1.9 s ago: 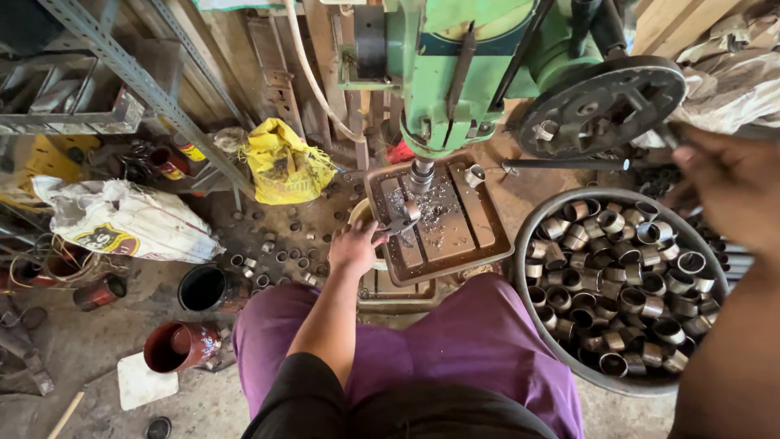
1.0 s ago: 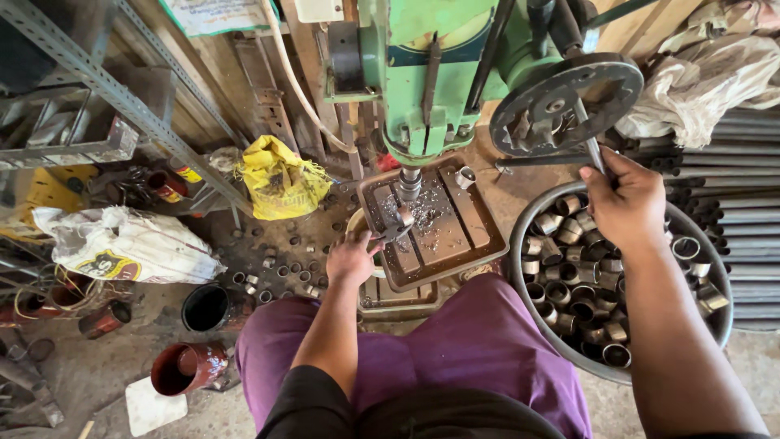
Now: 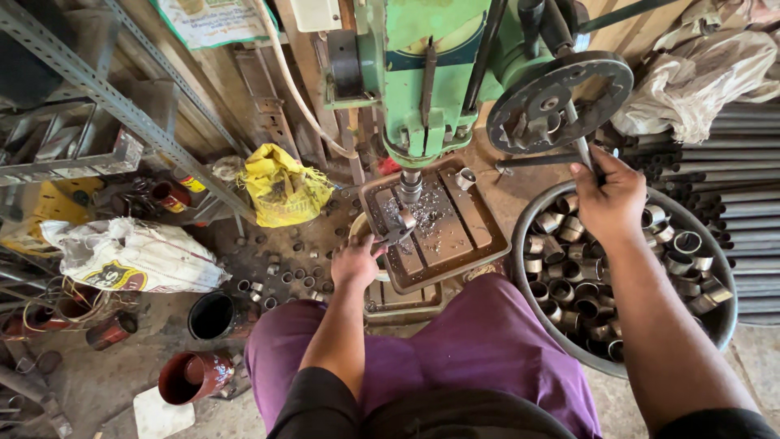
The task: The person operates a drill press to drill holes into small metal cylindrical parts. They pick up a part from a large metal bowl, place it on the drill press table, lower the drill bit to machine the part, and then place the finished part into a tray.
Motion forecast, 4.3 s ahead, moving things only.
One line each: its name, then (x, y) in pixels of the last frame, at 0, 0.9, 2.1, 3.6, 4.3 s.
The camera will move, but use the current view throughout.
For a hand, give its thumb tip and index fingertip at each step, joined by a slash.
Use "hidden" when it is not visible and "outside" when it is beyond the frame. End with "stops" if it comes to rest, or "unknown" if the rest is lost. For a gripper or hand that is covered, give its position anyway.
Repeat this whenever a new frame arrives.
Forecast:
right hand: (577, 165)/(583, 146) (573, 166)/(578, 145) (663, 27)/(589, 18) (589, 162)/(597, 133) (697, 150)/outside

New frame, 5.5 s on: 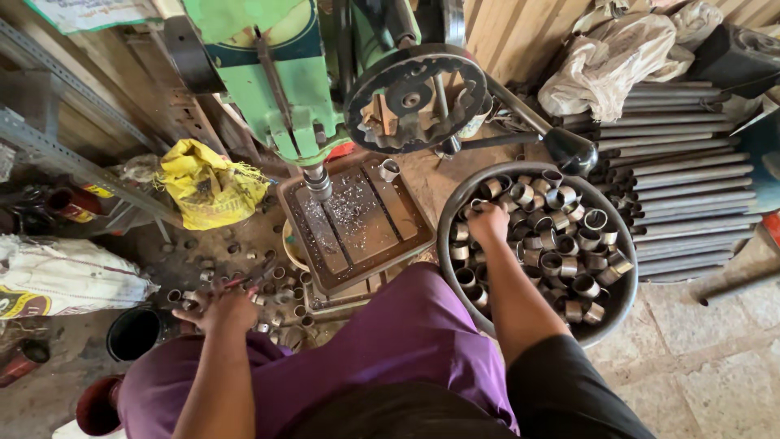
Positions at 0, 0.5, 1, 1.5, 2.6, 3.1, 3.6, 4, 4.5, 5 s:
red-handled pliers: (222, 290) (337, 270) (361, 283) (361, 286) (310, 250) stops
short metal sleeve: (478, 210) (431, 246) (404, 279) (397, 279) (332, 227) stops
drill press feed wheel with lever handles: (417, 99) (417, 99) (417, 99) (417, 99) (457, 113) (438, 113) (443, 113) (438, 113) (438, 114) (446, 112)
left hand: (252, 294)/(240, 278) (314, 294)/(328, 276) (333, 299)/(345, 286) (331, 301)/(346, 290) (307, 257)/(296, 251) stops
right hand: (466, 210)/(475, 204) (441, 241)/(425, 228) (408, 266)/(383, 243) (395, 265)/(374, 244) (552, 153)/(537, 139) (507, 168)/(502, 170) (484, 175)/(481, 174) (496, 174)/(494, 177) (477, 172)/(476, 178) (474, 170)/(476, 178)

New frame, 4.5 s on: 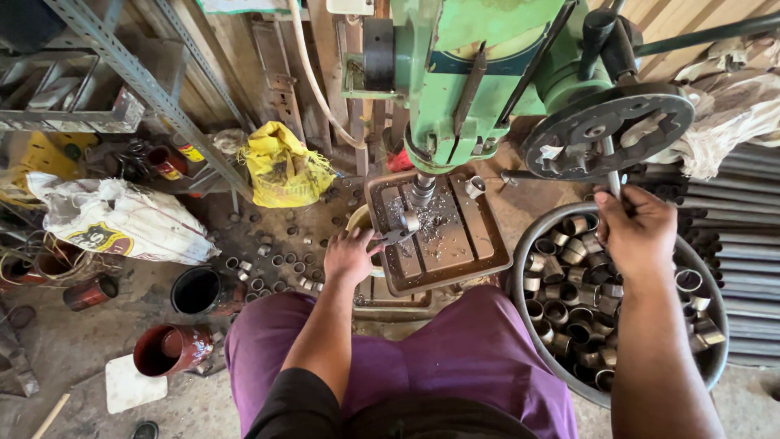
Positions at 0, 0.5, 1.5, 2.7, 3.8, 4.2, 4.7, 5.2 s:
left hand: (382, 247)/(371, 236) (383, 247)/(371, 236) (382, 246)/(373, 237) (379, 250)/(370, 236) (381, 246)/(372, 238) (379, 247)/(371, 237) (381, 248)/(373, 238) (370, 275)/(368, 251)
right hand: (601, 195)/(597, 201) (594, 193)/(593, 201) (592, 190)/(589, 188) (775, 60)/(690, 54) (611, 174)/(620, 149) (586, 170)/(596, 138) (775, 171)/outside (688, 213)/outside

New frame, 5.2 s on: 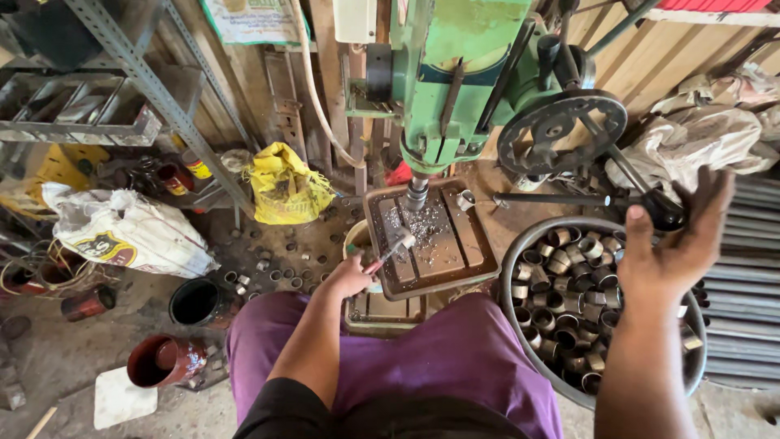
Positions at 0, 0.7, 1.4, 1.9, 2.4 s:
red-handled pliers: (381, 259) (319, 260) (318, 262) (407, 276) (402, 272)
short metal sleeve: (406, 240) (331, 242) hidden hidden hidden
left hand: (369, 281)/(367, 259) (319, 278)/(312, 271) (320, 280)/(315, 276) (392, 292)/(391, 284) (331, 41)/(314, 8)
right hand: (640, 206)/(726, 183) (588, 240)/(665, 228) (527, 255)/(563, 223) (488, 276)/(502, 246) (462, 346)/(458, 326)

